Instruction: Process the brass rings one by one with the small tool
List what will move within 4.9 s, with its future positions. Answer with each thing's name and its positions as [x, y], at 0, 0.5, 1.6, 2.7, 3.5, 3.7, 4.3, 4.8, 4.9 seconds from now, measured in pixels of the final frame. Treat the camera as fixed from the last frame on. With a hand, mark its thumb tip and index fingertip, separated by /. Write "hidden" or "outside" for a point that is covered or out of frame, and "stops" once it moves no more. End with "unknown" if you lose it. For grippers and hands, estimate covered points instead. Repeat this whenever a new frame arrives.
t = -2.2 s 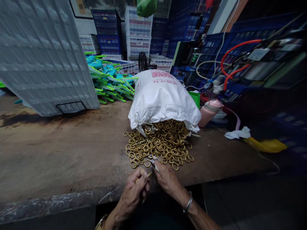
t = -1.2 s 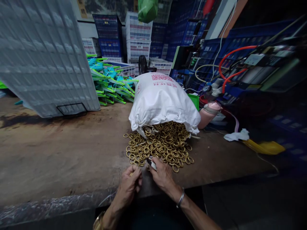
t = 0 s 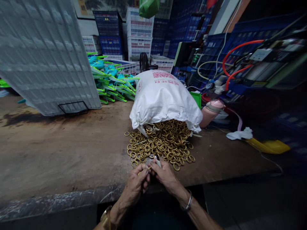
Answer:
small white-handled knife: [159, 162] [153, 170] [161, 166] [155, 169] [160, 167] stops
left hand: [148, 168]/[149, 173] [147, 167]/[146, 174] [147, 172]/[149, 181] [149, 166]/[149, 170] [147, 165]/[146, 172] [146, 164]/[145, 171] [148, 170]/[150, 166] [149, 170]/[152, 175] [150, 171]/[151, 176]
right hand: [150, 162]/[152, 169] [155, 174]/[150, 175] [162, 168]/[158, 166] [151, 168]/[149, 169] [151, 165]/[152, 171] [150, 166]/[150, 170] [150, 167]/[151, 171] [151, 164]/[151, 171] [150, 165]/[152, 171]

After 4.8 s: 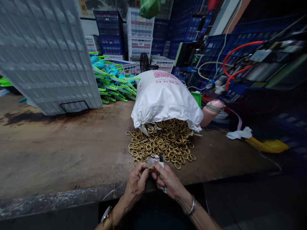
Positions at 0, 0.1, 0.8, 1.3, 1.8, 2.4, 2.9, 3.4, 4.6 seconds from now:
small white-handled knife: [162, 165] [161, 165] [160, 165] [154, 172] [153, 173] [159, 157] [161, 157] [159, 164] [156, 167]
handful of brass rings: hidden hidden hidden hidden hidden [139, 183] [140, 178] hidden [143, 169]
brass ring: [151, 168] [150, 168] [150, 169] [149, 170] [148, 171] [145, 173] hidden hidden hidden
left hand: [151, 169]/[154, 173] [152, 169]/[153, 174] [149, 168]/[150, 175] [147, 166]/[147, 174] [148, 167]/[146, 176] [142, 166]/[144, 174] [143, 164]/[143, 170] [151, 161]/[150, 164] [153, 161]/[150, 167]
right hand: [153, 162]/[153, 169] [152, 163]/[154, 170] [151, 164]/[154, 172] [154, 176]/[149, 177] [157, 179]/[150, 177] [161, 159]/[160, 155] [161, 158]/[159, 158] [154, 162]/[152, 164] [159, 171]/[153, 169]

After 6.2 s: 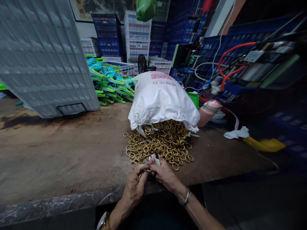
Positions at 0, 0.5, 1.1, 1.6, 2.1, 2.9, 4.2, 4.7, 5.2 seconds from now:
small white-handled knife: [157, 161] [158, 163] [154, 171] [158, 161] [156, 159] [159, 163] [159, 166] [155, 170] [156, 166]
handful of brass rings: [139, 177] [140, 175] [141, 173] [145, 187] [141, 186] [138, 184] hidden [140, 175] [142, 182]
brass ring: [149, 169] [150, 168] [149, 168] [151, 170] [146, 177] hidden hidden hidden hidden
brass ring: hidden hidden hidden hidden hidden hidden [151, 168] [149, 169] [154, 175]
left hand: [148, 173]/[151, 168] [152, 169]/[150, 174] [152, 167]/[149, 171] [150, 173]/[150, 177] [146, 172]/[145, 175] [143, 173]/[145, 167] [152, 169]/[150, 176] [151, 168]/[149, 174] [153, 175]/[151, 182]
right hand: [150, 165]/[149, 164] [150, 164]/[151, 170] [158, 175]/[152, 173] [160, 163]/[157, 161] [159, 161]/[157, 154] [160, 165]/[156, 159] [152, 165]/[154, 170] [158, 175]/[151, 173] [159, 168]/[154, 163]

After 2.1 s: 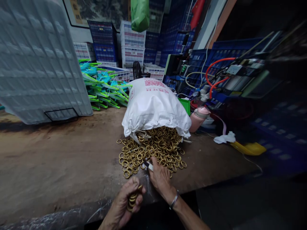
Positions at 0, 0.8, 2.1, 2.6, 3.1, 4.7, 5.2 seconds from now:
small white-handled knife: [150, 166] [153, 171] [152, 174] [149, 179] [150, 174] [156, 169] [154, 170]
handful of brass rings: [133, 198] [130, 196] hidden [133, 186] [134, 193] [133, 190] [133, 185]
brass ring: hidden hidden [144, 178] [143, 178] [147, 185] hidden hidden
left hand: [139, 182]/[137, 185] [136, 184]/[138, 177] [145, 178]/[144, 186] [144, 177]/[142, 184] [146, 185]/[144, 193] [139, 176]/[136, 178] [144, 177]/[144, 175]
right hand: [153, 168]/[151, 161] [153, 173]/[150, 166] [146, 173]/[148, 179] [151, 184]/[145, 182] [153, 176]/[148, 171] [147, 170]/[149, 172] [145, 170]/[148, 172]

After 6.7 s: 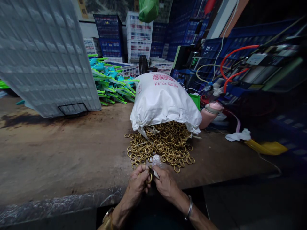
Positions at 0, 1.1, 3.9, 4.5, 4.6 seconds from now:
small white-handled knife: [155, 172] [153, 159] [163, 160] [165, 167] [166, 167]
handful of brass rings: [148, 179] [140, 187] hidden hidden hidden
brass ring: hidden hidden [153, 160] [154, 165] [155, 168]
left hand: [150, 169]/[149, 174] [144, 171]/[144, 175] unknown
right hand: [155, 176]/[152, 177] [152, 159]/[153, 158] [154, 159]/[157, 161] [156, 166]/[157, 167] [157, 166]/[157, 166]

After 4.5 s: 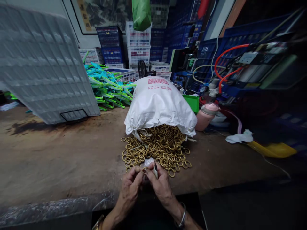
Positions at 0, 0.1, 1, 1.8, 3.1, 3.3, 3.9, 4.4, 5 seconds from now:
small white-handled knife: [155, 171] [157, 171] [150, 180] [148, 169] [154, 164] [153, 166] [152, 169] [152, 167] [150, 170]
brass ring: [144, 169] [146, 172] [144, 175] [144, 184] hidden hidden hidden hidden hidden
brass ring: hidden hidden hidden hidden [146, 167] [145, 167] [142, 169] [141, 172] [141, 174]
left hand: [146, 172]/[145, 177] [147, 174]/[147, 177] [144, 177]/[143, 181] [142, 184]/[142, 191] [140, 168]/[140, 168] [142, 170]/[143, 169] [141, 172]/[141, 176] [139, 172]/[141, 178] [140, 174]/[142, 183]
right hand: [146, 170]/[148, 171] [147, 170]/[148, 170] [150, 182]/[146, 183] [153, 177]/[148, 171] [147, 164]/[150, 173] [144, 166]/[148, 176] [143, 169]/[143, 172] [143, 167]/[144, 172] [142, 170]/[144, 177]

